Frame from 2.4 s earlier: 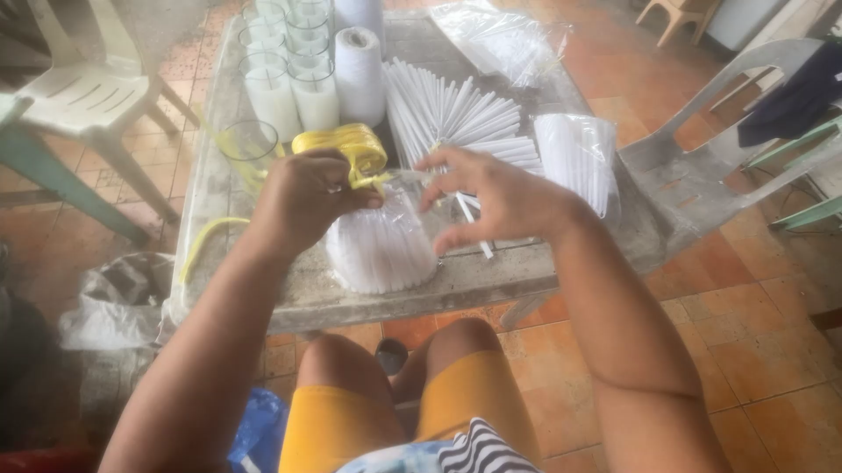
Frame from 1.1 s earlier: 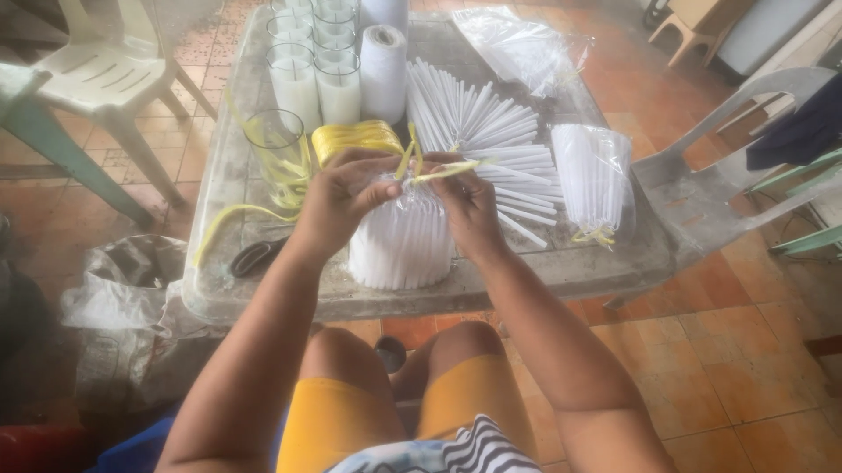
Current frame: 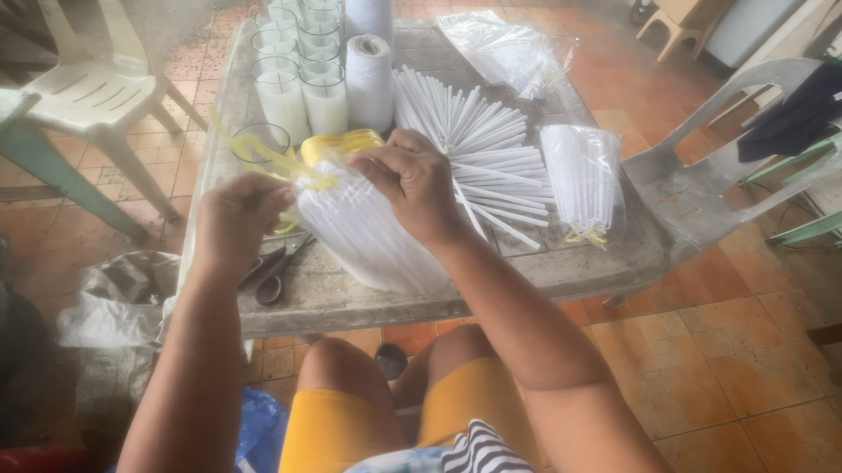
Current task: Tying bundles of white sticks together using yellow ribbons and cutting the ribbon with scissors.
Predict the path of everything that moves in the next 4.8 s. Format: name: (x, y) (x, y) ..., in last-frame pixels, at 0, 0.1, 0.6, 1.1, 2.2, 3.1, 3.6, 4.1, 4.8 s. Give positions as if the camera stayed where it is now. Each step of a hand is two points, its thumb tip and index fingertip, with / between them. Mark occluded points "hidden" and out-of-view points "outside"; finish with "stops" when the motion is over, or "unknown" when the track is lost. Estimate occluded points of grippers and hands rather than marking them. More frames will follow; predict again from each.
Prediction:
bagged bundle of white sticks: (368, 230) (373, 234) (389, 229) (382, 237) (391, 242) (400, 262) (393, 253) (388, 248) (396, 255)
left hand: (294, 194)/(289, 194) (296, 189)/(288, 183) (344, 174)/(333, 166) (353, 159)/(345, 162) (425, 203)/(408, 173) (441, 222)/(433, 202) (417, 189)/(410, 158) (389, 114)/(371, 134) outside/(183, 69)
right hand: (354, 162)/(356, 162) (383, 167)/(377, 167) (458, 147)/(443, 154) (411, 259)/(440, 118) (424, 206)/(438, 179) (385, 253)/(370, 168) (359, 230)/(362, 207) (370, 215)/(356, 183) (384, 226)/(372, 211)

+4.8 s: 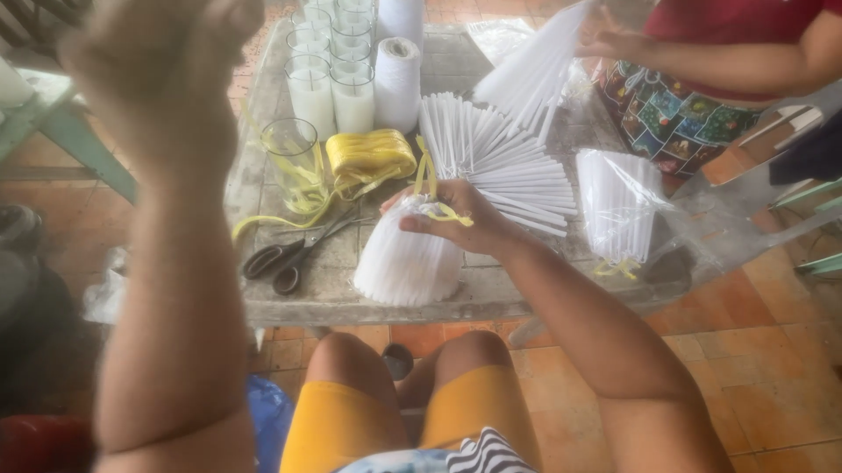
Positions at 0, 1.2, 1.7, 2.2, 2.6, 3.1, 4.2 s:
bagged bundle of white sticks: (409, 255) (398, 267) (383, 264) (387, 259) (388, 262) (395, 267) (381, 251)
left hand: outside/(218, 61) (425, 209)/(419, 201) (417, 251)/(418, 205) (425, 231)/(426, 210) (429, 231)/(430, 201) (434, 227)/(437, 197) (242, 109)/(260, 81)
right hand: (399, 226)/(389, 211) (382, 220)/(382, 221) (363, 221)/(379, 216) (409, 203)/(386, 128) (414, 200)/(412, 198) (398, 254)/(413, 148) (376, 190)/(359, 199)

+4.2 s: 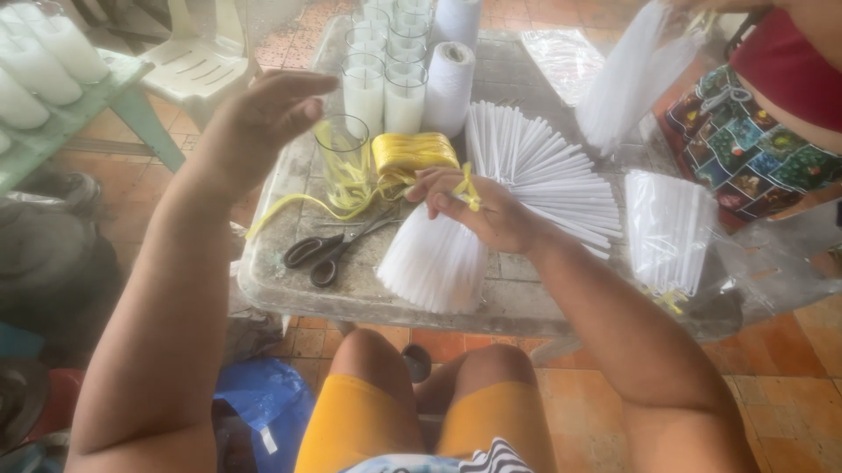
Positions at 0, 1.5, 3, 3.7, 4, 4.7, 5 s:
short yellow ribbon strip: hidden hidden hidden hidden hidden (386, 195) (410, 167)
left hand: (319, 110)/(336, 84) (470, 222)/(455, 191) (323, 105)/(328, 97) (395, 152)/(391, 152) (440, 182)/(447, 150) (344, 202)/(353, 198) (387, 173)/(396, 170)
right hand: (434, 198)/(415, 205) (463, 225)/(466, 199) (431, 200)/(417, 225) (440, 199)/(418, 183) (444, 195)/(418, 202) (438, 197)/(439, 231) (418, 207)/(427, 231)

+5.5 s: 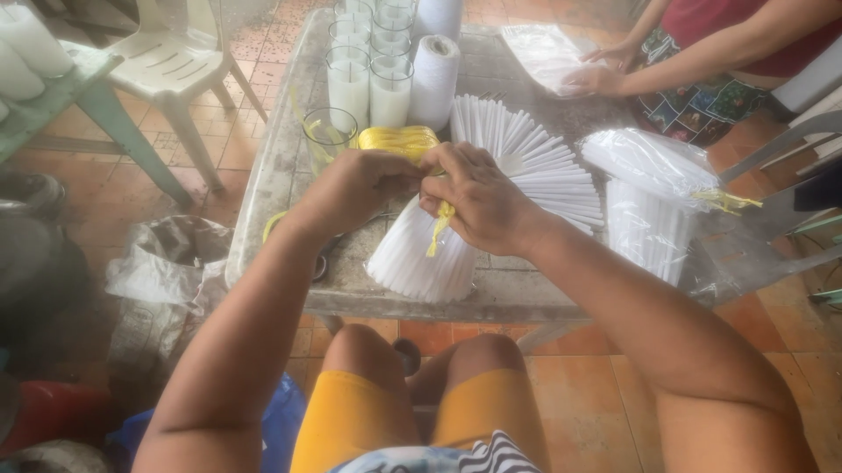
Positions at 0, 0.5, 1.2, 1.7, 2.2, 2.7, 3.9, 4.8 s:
bagged bundle of white sticks: (422, 252) (421, 255) (416, 239) (419, 245) (424, 267) (423, 270) (421, 252) (441, 254)
short yellow ribbon strip: (429, 171) (397, 209) (452, 237) hidden hidden hidden hidden (446, 189)
left hand: (410, 184)/(423, 181) (379, 214)/(386, 226) (478, 268)/(467, 277) (492, 238)/(492, 255) (435, 216)/(453, 195) (470, 159)/(450, 190) (456, 231)/(450, 237) (436, 195)/(433, 190)
right hand: (428, 198)/(439, 208) (415, 205)/(430, 216) (393, 187)/(434, 201) (403, 176)/(445, 196) (390, 236)/(409, 226) (383, 260)/(415, 233) (401, 164)/(428, 182) (457, 182)/(459, 181)

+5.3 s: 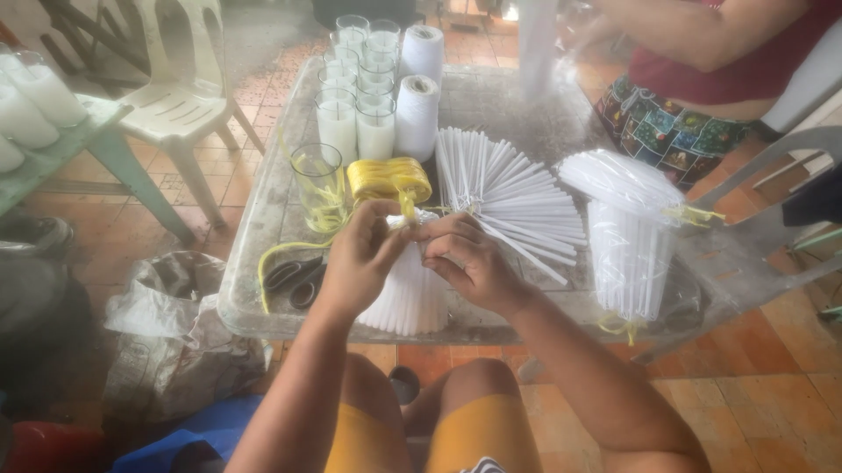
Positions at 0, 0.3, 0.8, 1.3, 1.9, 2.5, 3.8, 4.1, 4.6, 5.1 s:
short yellow ribbon strip: (412, 231) (395, 240) (395, 244) (402, 244) (407, 243) (412, 245) (409, 219) (411, 229) (408, 234) (404, 239)
left hand: (403, 233)/(401, 215) (376, 253)/(384, 222) (395, 268)/(402, 264) (394, 246)/(394, 241) (383, 273)/(386, 269) (399, 261)/(409, 245) (362, 175)/(355, 205) (402, 248)/(401, 231) (406, 255)/(418, 251) (391, 243)/(393, 241)
right hand: (421, 259)/(427, 263) (412, 249)/(407, 246) (405, 241)/(400, 239) (411, 245)/(415, 246) (411, 246)/(422, 256) (415, 264)/(421, 270) (454, 212)/(454, 250) (429, 243)/(423, 241) (411, 247)/(456, 213) (416, 249)/(451, 225)

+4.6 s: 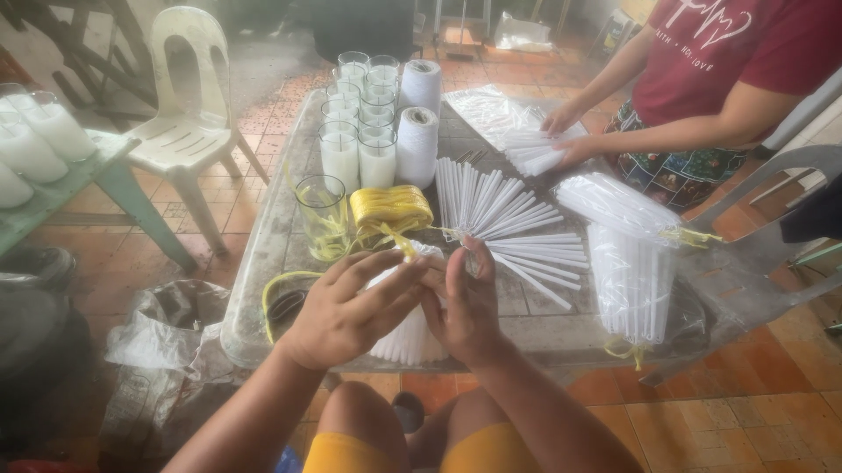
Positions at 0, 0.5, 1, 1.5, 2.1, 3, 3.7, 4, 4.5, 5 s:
black-handled scissors: (287, 311) (287, 311) (287, 311) (287, 311) (287, 311) (318, 299) (371, 358) (381, 338) (401, 311) (329, 294)
short yellow ribbon strip: (414, 265) (411, 270) (420, 280) (422, 258) (412, 287) (417, 267) (429, 269) stops
left hand: (414, 288)/(426, 283) (398, 274)/(400, 273) (411, 288)/(417, 289) (363, 249)/(363, 252) (425, 319)/(428, 316) (304, 336)/(304, 324) (373, 404)/(386, 376) (373, 384)/(388, 360) (399, 353)/(401, 335) (318, 324)/(316, 298)
right hand: (417, 279)/(462, 247) (422, 279)/(457, 258) (446, 307)/(435, 279) (468, 263)/(469, 267) (409, 319)/(397, 270) (435, 276)/(438, 283) (450, 279)/(445, 292) (451, 278)/(446, 291) (448, 278)/(446, 294) (440, 283)/(437, 295)

